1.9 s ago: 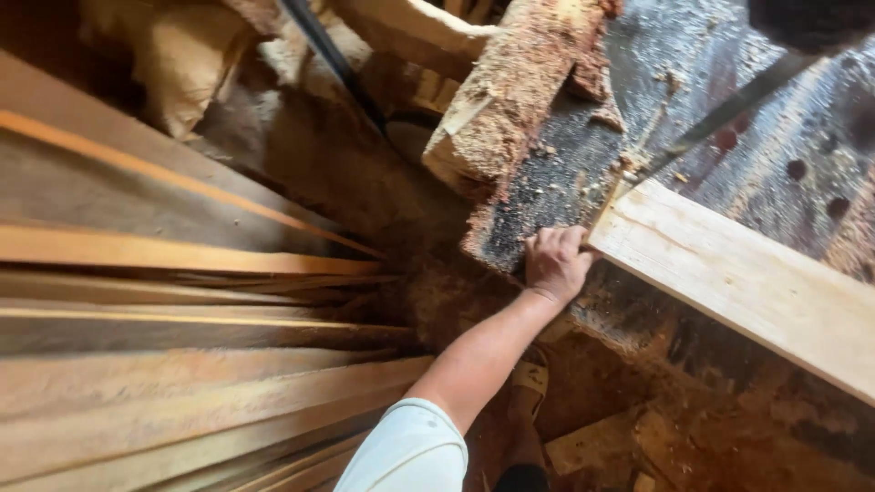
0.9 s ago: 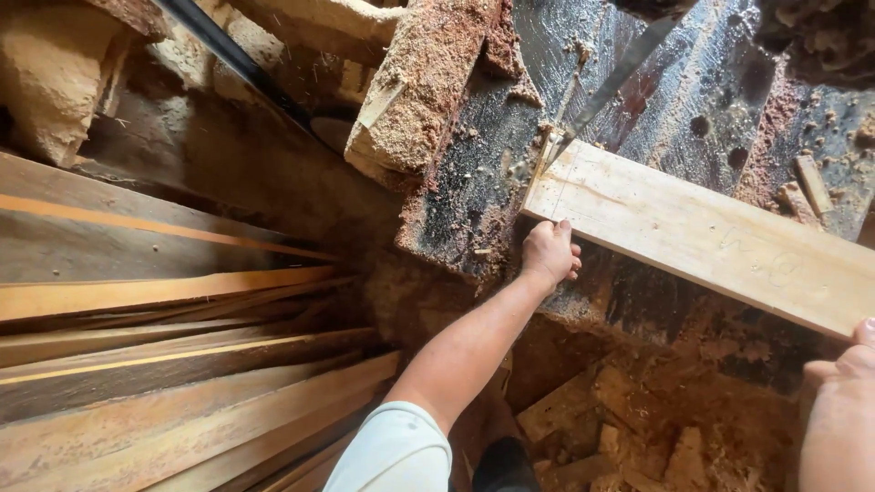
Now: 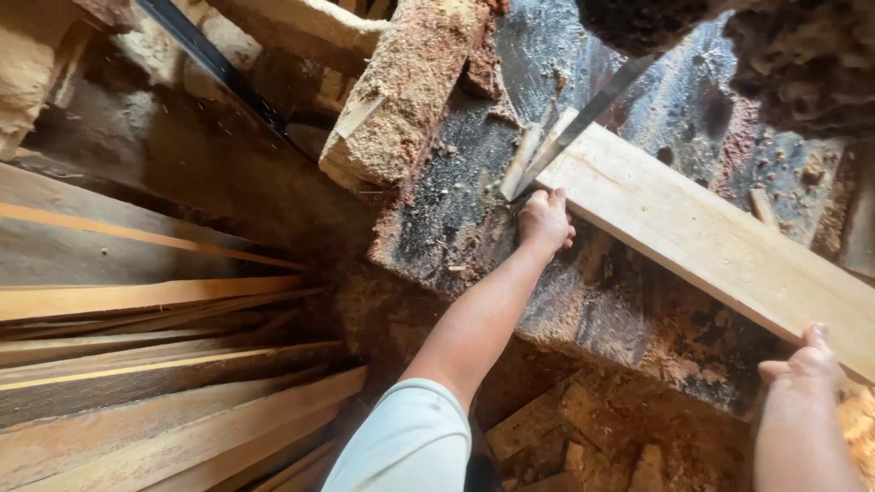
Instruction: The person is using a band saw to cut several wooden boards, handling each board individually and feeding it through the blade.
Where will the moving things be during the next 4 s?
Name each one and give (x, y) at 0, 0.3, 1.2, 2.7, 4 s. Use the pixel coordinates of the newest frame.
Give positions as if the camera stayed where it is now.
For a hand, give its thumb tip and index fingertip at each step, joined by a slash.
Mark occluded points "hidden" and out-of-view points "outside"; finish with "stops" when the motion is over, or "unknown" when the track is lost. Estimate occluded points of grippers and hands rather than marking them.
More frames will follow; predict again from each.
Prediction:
pale wooden board: (718, 249) (692, 308) (667, 347) (673, 304) (677, 282)
left hand: (563, 192)/(566, 211) (597, 378)/(599, 377) (502, 489)/(474, 433) (468, 272)/(486, 230) (511, 245)/(491, 223)
right hand: (824, 320)/(805, 360) (753, 417)/(735, 444) (592, 404)/(570, 416) (781, 362)/(772, 362) (780, 346)/(784, 350)

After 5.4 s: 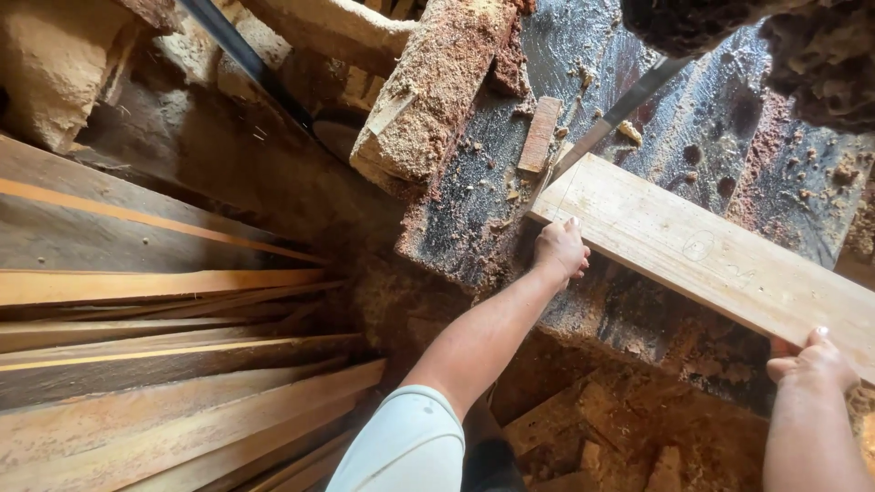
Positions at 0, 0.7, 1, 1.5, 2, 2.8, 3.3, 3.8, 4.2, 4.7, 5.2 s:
pale wooden board: (718, 267) (746, 254) (690, 302) (642, 329) (480, 420) (485, 397) (487, 391) (487, 387) (490, 378) (453, 415) (418, 381)
left hand: (572, 218)/(581, 236) (612, 192)/(612, 208) (636, 376)/(626, 386) (581, 425)/(568, 408) outside outside/(408, 487) outside/(410, 482) (413, 483)/(413, 469) (417, 464)/(418, 458) outside (343, 476)/(354, 463)
right hand: (817, 331)/(819, 337) (817, 320)/(818, 319) (692, 420)/(684, 403) (635, 436)/(635, 425) (454, 491)/(472, 469) (463, 463)/(486, 447) (465, 456)/(487, 439) (465, 452)/(489, 431) (476, 417)/(492, 426) (426, 477)/(455, 461) (397, 436)/(425, 430)

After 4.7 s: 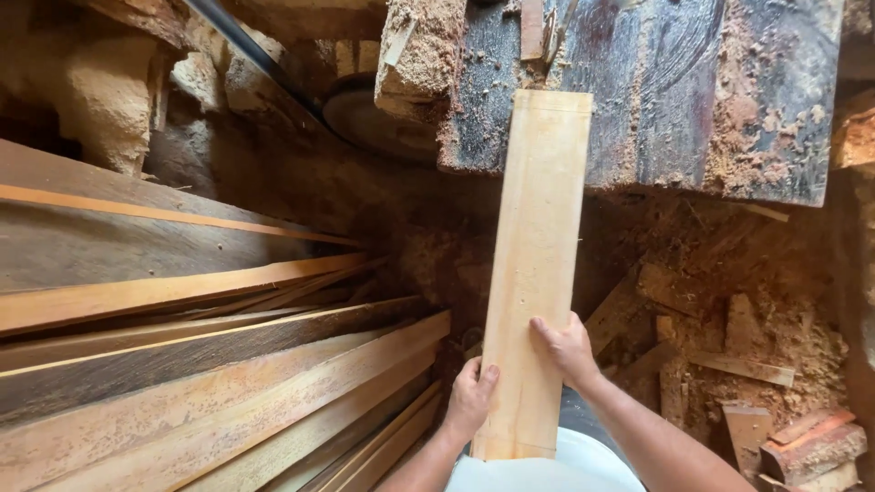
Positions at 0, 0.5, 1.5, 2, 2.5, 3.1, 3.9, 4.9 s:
pale wooden board: (536, 271) (498, 254) (503, 239) (506, 226) (482, 275) (312, 309) (496, 258) (501, 235)
left hand: (497, 365)/(495, 364) (463, 342)/(465, 341) (467, 325)/(469, 324) (470, 311)/(473, 312) (440, 375)/(430, 355) (310, 430)/(283, 414) (462, 368)/(455, 371) (468, 343)/(461, 349)
right hand: (532, 317)/(549, 312) (496, 295)/(515, 297) (499, 277)/(518, 286) (502, 261)/(522, 273) (477, 318)/(517, 262) (381, 349)/(392, 309) (509, 218)/(513, 218) (512, 196)/(518, 198)

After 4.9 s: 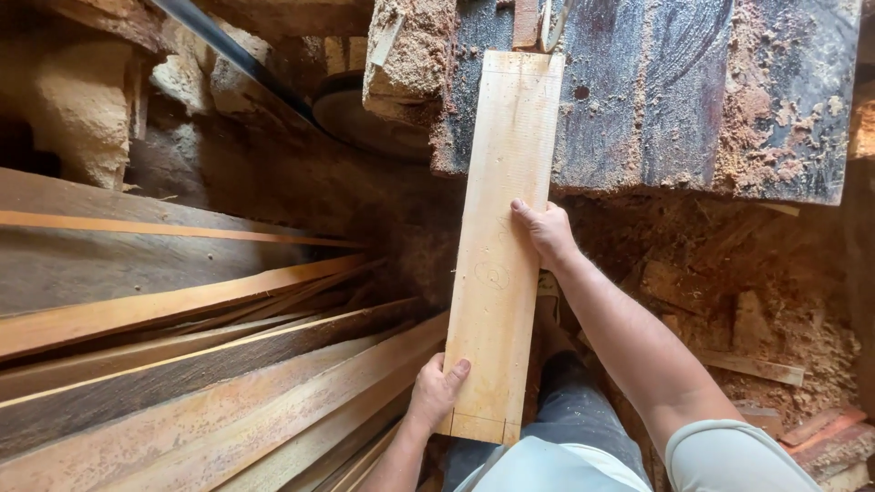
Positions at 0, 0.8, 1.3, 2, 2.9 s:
pale wooden board: (503, 243) (505, 256) (553, 283) (557, 264) (556, 241)
left hand: (470, 361)/(463, 363) (471, 369)/(463, 368) (518, 403)/(510, 400) (524, 384)/(514, 383) (526, 356)/(515, 358)
right hand: (514, 202)/(521, 202) (514, 207)/(522, 209) (563, 238)/(567, 237) (568, 222)/(570, 219) (568, 197)/(572, 196)

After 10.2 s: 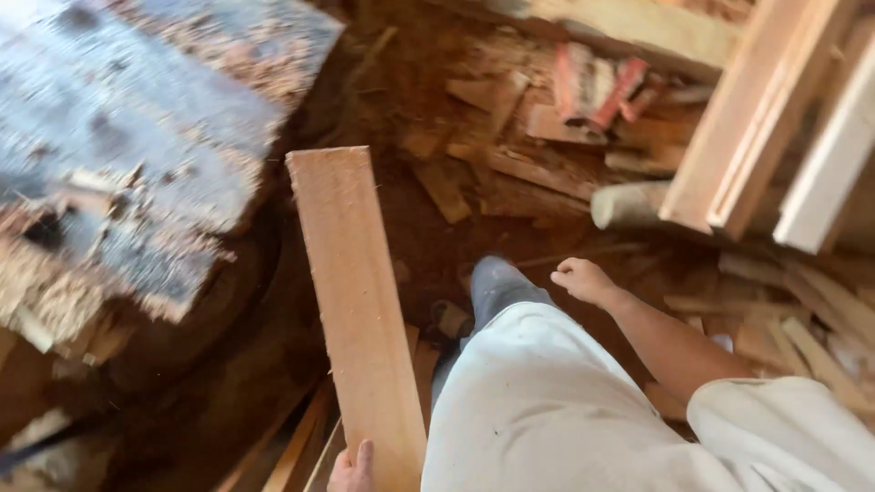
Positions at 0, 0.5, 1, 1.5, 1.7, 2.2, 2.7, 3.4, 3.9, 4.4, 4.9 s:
pale wooden board: (358, 328) (604, 164) (663, 75) (671, 55) (671, 55) (671, 55) (671, 55) hidden hidden hidden hidden
pinkish-brown knotted wooden board: (790, 89) (790, 89) (790, 89) (841, 94) (860, 83) (795, 155) (637, 190) (346, 149) (236, 83) (261, 82) (186, 90)
left hand: (369, 441)/(365, 449) (541, 237)/(521, 259) (627, 144)/(634, 127) (660, 160)/(638, 141) (715, 192)/(696, 183) (694, 228)/(674, 228) (520, 286)/(500, 268) (301, 307)/(272, 306) (231, 234)/(199, 241) (224, 237)/(197, 236) (208, 231)/(181, 231)
right hand: (554, 276)/(558, 282) (679, 347)/(678, 353) (739, 286)/(740, 297) (745, 191)/(783, 188) (748, 191)/(786, 189) (722, 235)/(690, 247) (656, 195)/(615, 201) (396, 71)/(415, 87) (275, 19)/(307, 46) outside (192, 9)/(225, 34)

